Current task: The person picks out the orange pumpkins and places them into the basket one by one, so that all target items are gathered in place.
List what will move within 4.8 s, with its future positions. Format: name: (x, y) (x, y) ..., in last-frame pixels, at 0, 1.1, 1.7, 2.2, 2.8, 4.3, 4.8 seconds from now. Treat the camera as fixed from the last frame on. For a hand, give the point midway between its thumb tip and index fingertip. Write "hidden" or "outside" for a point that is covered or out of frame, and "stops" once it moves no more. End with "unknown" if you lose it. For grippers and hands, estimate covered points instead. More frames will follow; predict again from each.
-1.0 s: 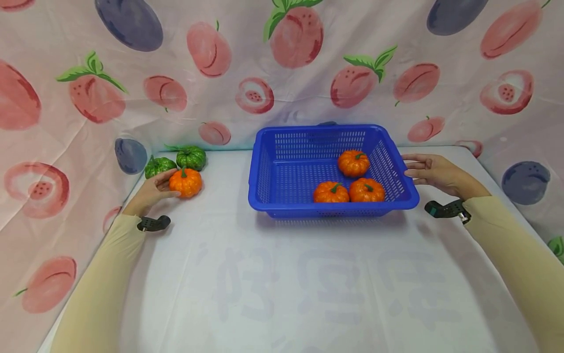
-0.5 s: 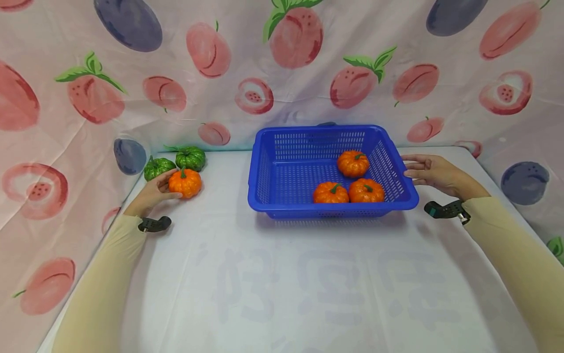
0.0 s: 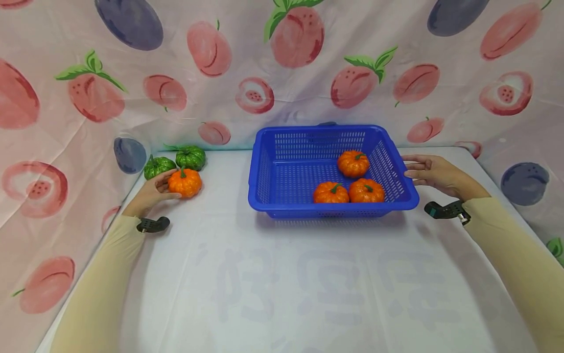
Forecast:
small orange pumpkin: (185, 182) (186, 184) (186, 183) (185, 183) (186, 184) (179, 169) (185, 163)
left hand: (182, 182) (183, 182) (182, 182) (182, 183) (181, 182) (175, 169) (180, 162)

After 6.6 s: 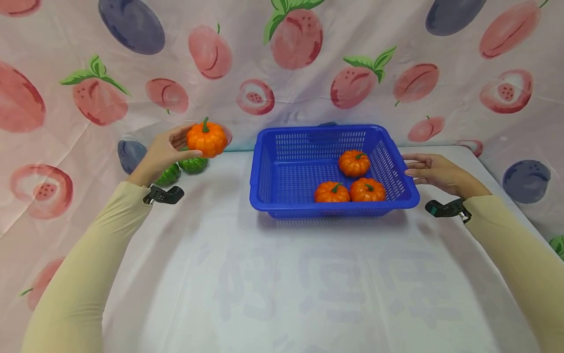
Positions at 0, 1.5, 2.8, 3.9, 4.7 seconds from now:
small orange pumpkin: (207, 139) (253, 129) (286, 128) (311, 138) (321, 144)
left hand: (203, 139) (248, 128) (283, 126) (308, 135) (318, 140)

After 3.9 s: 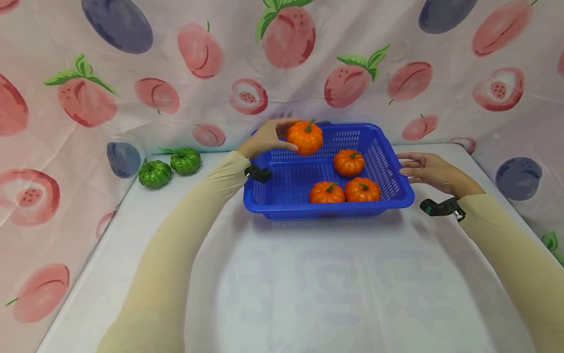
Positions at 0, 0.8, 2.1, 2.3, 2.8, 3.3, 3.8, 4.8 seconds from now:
small orange pumpkin: (305, 137) (315, 144) (319, 154) (319, 156) (322, 159) (324, 164) stops
left hand: (302, 135) (313, 140) (317, 149) (318, 151) (322, 155) (324, 159) (323, 162) (322, 164)

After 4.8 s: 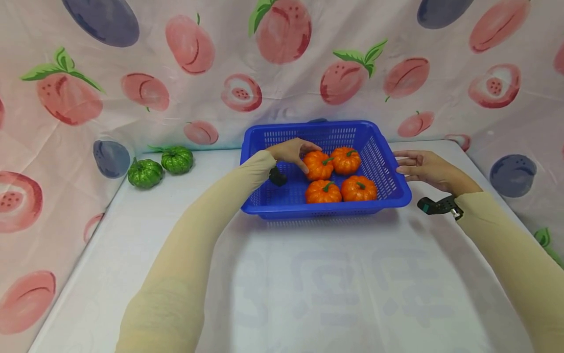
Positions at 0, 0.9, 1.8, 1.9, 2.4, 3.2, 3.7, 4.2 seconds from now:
left hand: (318, 162) (316, 160) (315, 164) (315, 165) (313, 164) (310, 162) (307, 155) unknown

